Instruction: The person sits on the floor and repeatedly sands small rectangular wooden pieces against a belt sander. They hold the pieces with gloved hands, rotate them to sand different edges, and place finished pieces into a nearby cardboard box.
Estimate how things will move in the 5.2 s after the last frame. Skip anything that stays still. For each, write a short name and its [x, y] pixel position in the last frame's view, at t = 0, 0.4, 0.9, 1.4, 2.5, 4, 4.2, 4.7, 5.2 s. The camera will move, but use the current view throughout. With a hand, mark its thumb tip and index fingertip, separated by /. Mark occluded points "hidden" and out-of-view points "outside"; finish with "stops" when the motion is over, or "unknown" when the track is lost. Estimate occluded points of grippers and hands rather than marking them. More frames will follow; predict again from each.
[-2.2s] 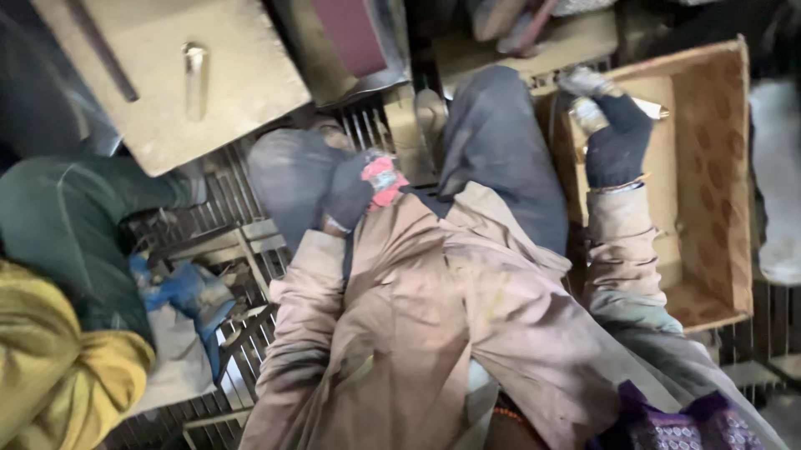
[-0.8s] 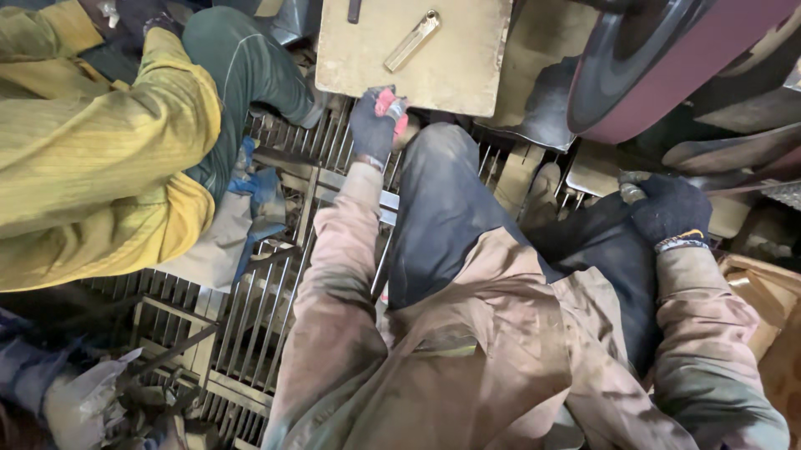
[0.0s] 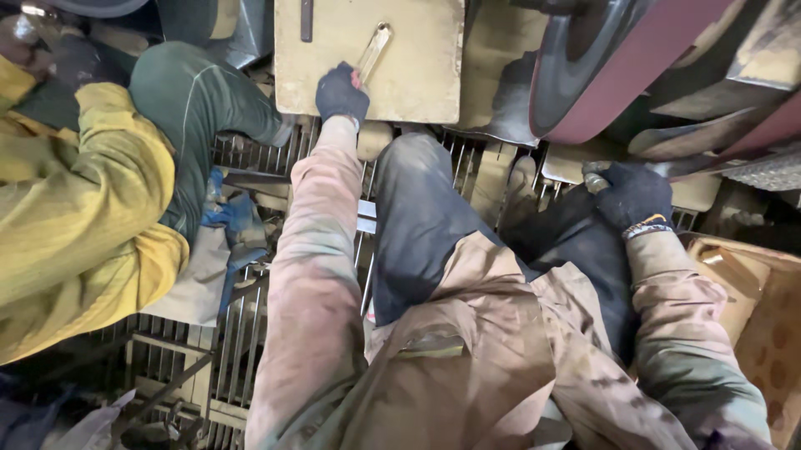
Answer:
small shiny rectangular handle piece: [372, 54] [361, 99] [347, 99] [390, 149] [519, 175] [510, 135] [511, 135] [528, 137] [541, 138]
left hand: [354, 77]/[354, 75] [347, 124]/[355, 123] [336, 128]/[338, 120] [346, 175]/[358, 173] [451, 160]/[466, 168] [471, 133]/[476, 133] [468, 134]/[474, 132] [479, 136]/[483, 135] [494, 134]/[499, 138]
right hand: [589, 179]/[592, 168] [589, 173]/[593, 165] [593, 174]/[595, 165] [584, 186]/[586, 176] [551, 199]/[536, 190] [540, 147]/[534, 145] [541, 147]/[535, 145] [550, 154]/[543, 150] [559, 153]/[551, 147]

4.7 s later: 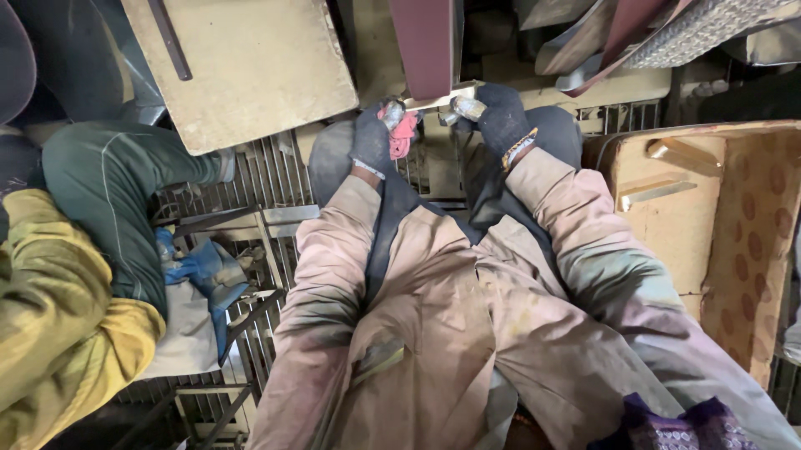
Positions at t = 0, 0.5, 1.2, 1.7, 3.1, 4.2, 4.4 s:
small shiny rectangular handle piece: [436, 99] [446, 96] [429, 147] [413, 111] [413, 108] [429, 104] [429, 106]
left hand: [396, 111]/[400, 107] [408, 104]/[415, 106] [368, 152]/[383, 145] [372, 119]/[375, 117] [376, 110]/[381, 106] [390, 112]/[392, 107] [391, 111]/[399, 104]
right hand: [456, 113]/[451, 109] [460, 111]/[453, 106] [460, 171]/[450, 161] [437, 115]/[430, 110] [439, 108]/[434, 107] [453, 111]/[447, 109] [452, 107]/[446, 106]

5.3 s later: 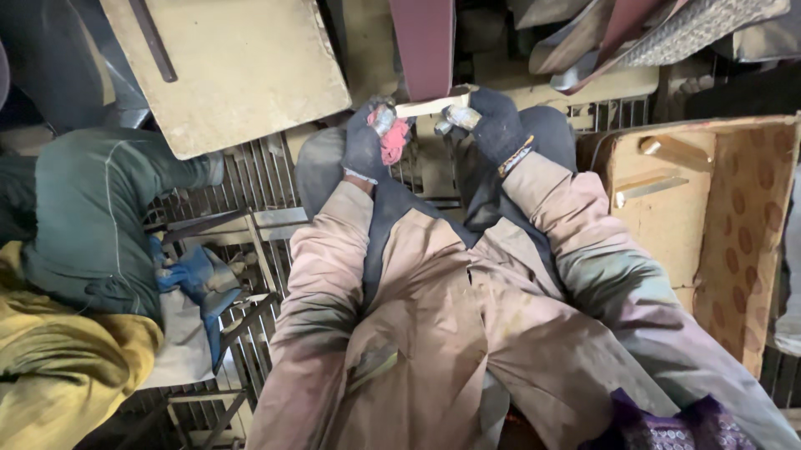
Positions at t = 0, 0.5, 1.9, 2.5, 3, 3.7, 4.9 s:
small shiny rectangular handle piece: [429, 106] [429, 101] [444, 98] [442, 95] [440, 100] [432, 99] [451, 155]
left hand: [387, 112]/[390, 107] [382, 113]/[391, 111] [401, 109]/[407, 104] [397, 110]/[407, 104] [395, 114]/[409, 109] [389, 116]/[397, 111] [418, 201]/[440, 202]
right hand: [450, 117]/[444, 112] [448, 115]/[442, 111] [471, 106]/[465, 99] [468, 100]/[462, 89] [465, 98]/[459, 97] [459, 99]/[452, 88] [489, 163]/[504, 142]

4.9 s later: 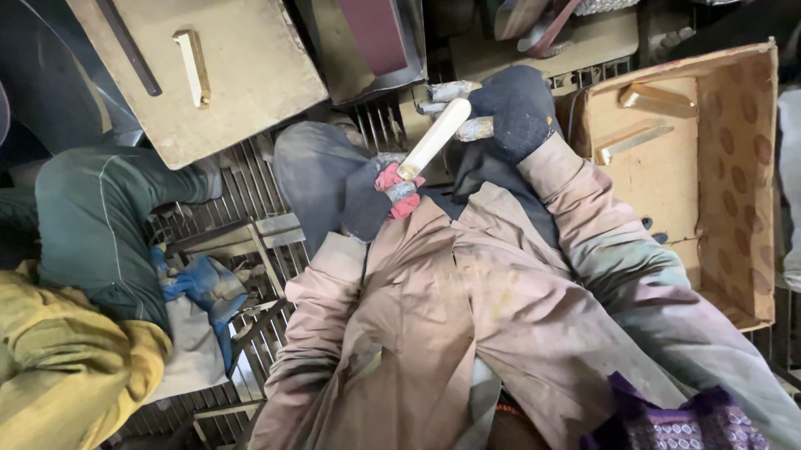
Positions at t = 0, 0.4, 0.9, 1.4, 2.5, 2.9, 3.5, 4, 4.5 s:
small shiny rectangular handle piece: [434, 139] [434, 141] [421, 140] [385, 101] [462, 136] [665, 118] [677, 116] stops
left hand: [399, 183]/[422, 181] [405, 191]/[414, 177] [376, 177]/[384, 162] [330, 122]/[342, 116] [407, 177]/[398, 178] [408, 169]/[408, 165] [407, 169]/[403, 166] [386, 159]/[368, 170] [278, 141]/[276, 150]
right hand: [456, 131]/[470, 109] [460, 128]/[469, 111] [452, 131]/[462, 112] [406, 102]/[410, 94] [477, 105]/[459, 88] [727, 102]/[736, 75] [618, 117]/[617, 91] [474, 110]/[467, 85] [467, 87]/[483, 77]

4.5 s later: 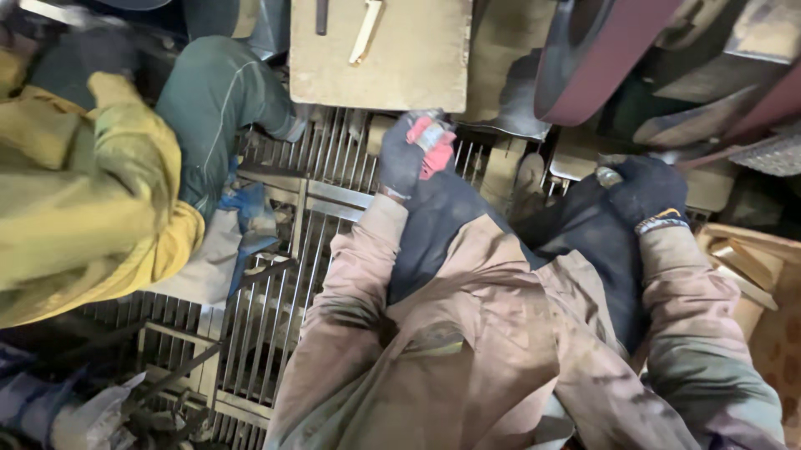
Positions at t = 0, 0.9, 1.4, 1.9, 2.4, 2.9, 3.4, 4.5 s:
small shiny rectangular handle piece: [365, 31] [371, 29] [372, 67] [371, 144] [520, 225] [556, 208] [520, 191] [512, 131]
left hand: [435, 132]/[430, 138] [359, 54]/[359, 53] [368, 92]/[367, 96] [347, 168]/[359, 170] [464, 212]/[470, 212] [495, 217]/[494, 212] [461, 195]/[475, 198] [477, 131]/[478, 131]
right hand: [601, 172]/[615, 170] [603, 166]/[609, 159] [603, 167]/[612, 161] [605, 168]/[613, 158] [551, 233]/[539, 218] [593, 225]/[569, 223] [560, 209]/[549, 202] [548, 135]/[537, 137]

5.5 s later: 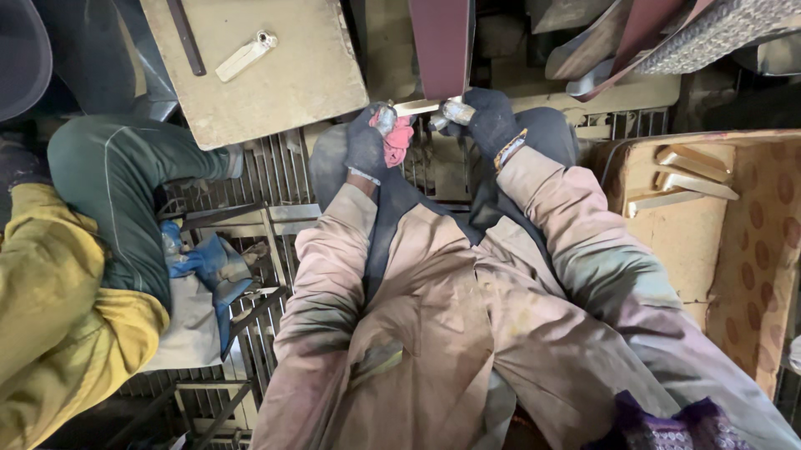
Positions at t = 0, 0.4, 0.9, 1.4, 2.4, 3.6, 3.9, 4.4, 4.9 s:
small shiny rectangular handle piece: [423, 106] [433, 104] [443, 100] [451, 132] [413, 115] [417, 111] [416, 106] [423, 110] [431, 103]
left hand: [390, 115]/[389, 113] [398, 115]/[401, 112] [408, 116]/[414, 106] [406, 139]/[421, 149] [373, 123]/[378, 116] [388, 116]/[388, 109] [386, 109]/[396, 119] [393, 114]/[394, 109] [393, 114]/[394, 108]
right hand: [446, 111]/[446, 112] [451, 115]/[451, 113] [458, 116]/[458, 112] [478, 150]/[475, 138] [436, 117]/[430, 115] [440, 110]/[436, 109] [440, 105]/[435, 106] [447, 109]/[442, 109] [452, 113]/[448, 113]

